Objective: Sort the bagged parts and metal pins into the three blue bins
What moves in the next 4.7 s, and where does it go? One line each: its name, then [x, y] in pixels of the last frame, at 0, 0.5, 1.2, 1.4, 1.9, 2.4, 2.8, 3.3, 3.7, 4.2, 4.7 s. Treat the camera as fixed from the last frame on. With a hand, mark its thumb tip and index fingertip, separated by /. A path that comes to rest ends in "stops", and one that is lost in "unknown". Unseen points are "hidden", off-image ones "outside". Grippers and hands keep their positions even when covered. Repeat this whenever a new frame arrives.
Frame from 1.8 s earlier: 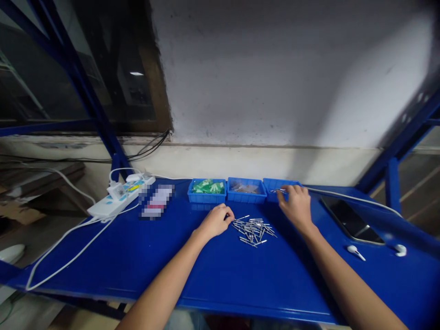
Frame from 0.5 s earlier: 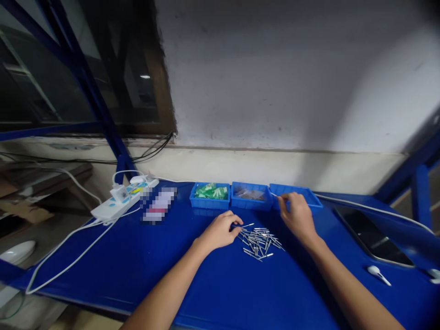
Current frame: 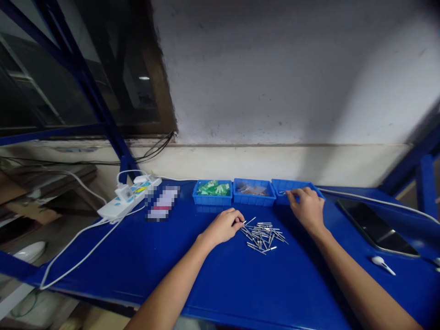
metal pin: [249, 221] [237, 220] [245, 214] [246, 213] [286, 193] hidden hidden hidden hidden hidden hidden
metal pin: hidden hidden hidden hidden hidden [250, 211] [252, 209] [287, 191] hidden hidden hidden
left hand: [242, 224]/[244, 224] [238, 223]/[239, 222] [242, 212]/[242, 208] [243, 211]/[244, 214] [256, 224]/[254, 220] [247, 210]/[248, 204] [246, 207]/[248, 211] [246, 232]/[247, 229] [244, 212]/[242, 218] [242, 202]/[241, 214] [246, 206]/[247, 209]
right hand: [289, 191]/[290, 195] [270, 199]/[270, 199] [248, 217]/[246, 217] [250, 214]/[248, 214] [292, 188]/[294, 190] [254, 215]/[250, 215] [255, 212]/[253, 212] [292, 189]/[294, 191] [271, 199]/[272, 196] [251, 214]/[250, 214] [253, 211]/[253, 213]

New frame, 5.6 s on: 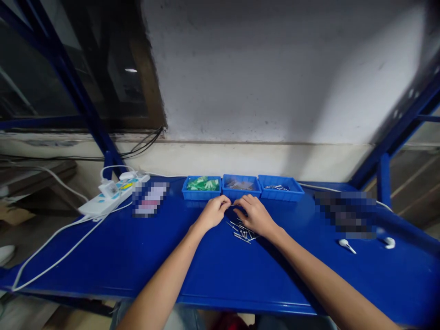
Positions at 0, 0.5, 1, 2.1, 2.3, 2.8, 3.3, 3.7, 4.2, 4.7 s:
metal pin: [230, 205] [236, 203] [267, 187] hidden hidden hidden hidden hidden hidden hidden
metal pin: hidden hidden hidden hidden hidden [228, 220] [233, 208] [234, 206] [236, 203] [264, 180]
left hand: [229, 203]/[232, 207] [234, 200]/[235, 206] [237, 216]/[239, 221] [236, 223]/[236, 226] [233, 218]/[233, 219] [222, 218]/[225, 219] [230, 206]/[232, 207] [232, 203]/[233, 213] [233, 202]/[235, 203] [233, 214]/[231, 213]
right hand: [236, 209]/[234, 207] [239, 205]/[239, 207] [265, 189]/[267, 186] [276, 186]/[281, 183] [250, 195]/[251, 193] [232, 219]/[235, 217] [236, 209]/[236, 212] [237, 207]/[236, 210] [240, 202]/[239, 208] [267, 185]/[265, 186]

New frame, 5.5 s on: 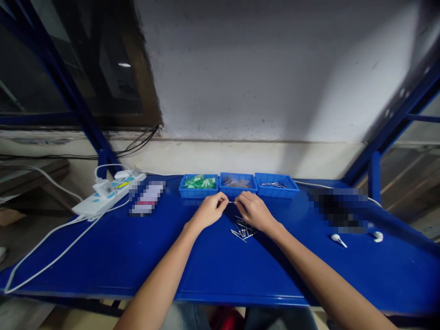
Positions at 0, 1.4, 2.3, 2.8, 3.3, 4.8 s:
left hand: [228, 200]/[229, 205] [236, 214]/[236, 216] [232, 201]/[232, 211] [232, 199]/[233, 204] [258, 219]/[259, 210] [231, 203]/[229, 212]
right hand: [237, 202]/[236, 205] [241, 206]/[240, 205] [237, 206]/[235, 208] [240, 201]/[239, 205] [263, 195]/[262, 191] [237, 207]/[234, 206]

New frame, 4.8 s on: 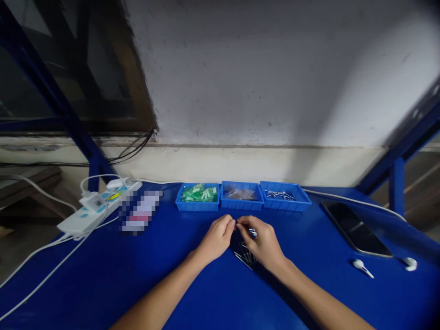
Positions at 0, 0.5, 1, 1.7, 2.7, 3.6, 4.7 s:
metal pin: hidden hidden hidden hidden [244, 230] [273, 195] hidden
left hand: [234, 221]/[232, 232] [235, 220]/[237, 224] [243, 228]/[248, 227] [235, 222]/[236, 229] [239, 228]/[239, 230] [247, 229]/[242, 227] [244, 240]/[243, 238]
right hand: [241, 227]/[238, 226] [244, 220]/[245, 225] [281, 191]/[284, 185] [244, 229]/[241, 226] [272, 199]/[274, 189] [279, 196]/[277, 195] [287, 194]/[288, 190]

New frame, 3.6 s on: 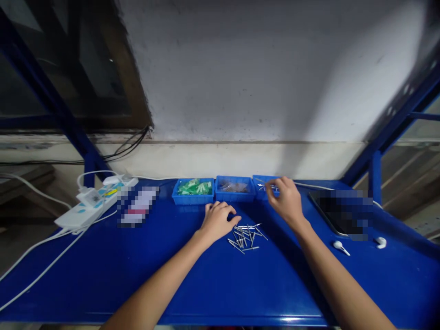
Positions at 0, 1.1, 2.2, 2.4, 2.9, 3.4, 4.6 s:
left hand: [239, 218]/[235, 217] [237, 228]/[236, 227] [235, 226]/[238, 224] [235, 224]/[235, 227] [238, 226]/[236, 228] [230, 211]/[230, 213] [239, 221]/[239, 224]
right hand: [268, 187]/[267, 186] [276, 185]/[277, 181] [275, 183]/[279, 177] [255, 198]/[254, 194] [238, 208]/[239, 212] [238, 212]/[239, 214] [244, 206]/[243, 205]

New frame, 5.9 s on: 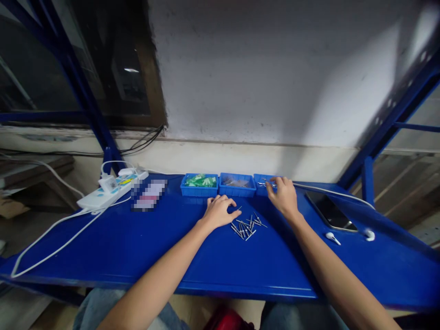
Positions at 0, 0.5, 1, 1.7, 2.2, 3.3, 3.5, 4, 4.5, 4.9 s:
left hand: [240, 213]/[236, 208] [230, 200]/[230, 204] [233, 197]/[234, 200] [242, 220]/[242, 217] [231, 200]/[233, 205] [231, 223]/[235, 222] [234, 221]/[235, 224] [233, 198]/[233, 205] [234, 199]/[236, 198] [234, 196]/[233, 204]
right hand: [269, 183]/[269, 183] [238, 206]/[238, 204] [242, 201]/[241, 202] [245, 199]/[244, 198] [240, 204]/[239, 199] [270, 181]/[272, 180] [259, 188]/[261, 185] [241, 202]/[241, 203] [242, 200]/[240, 203] [243, 200]/[241, 201]

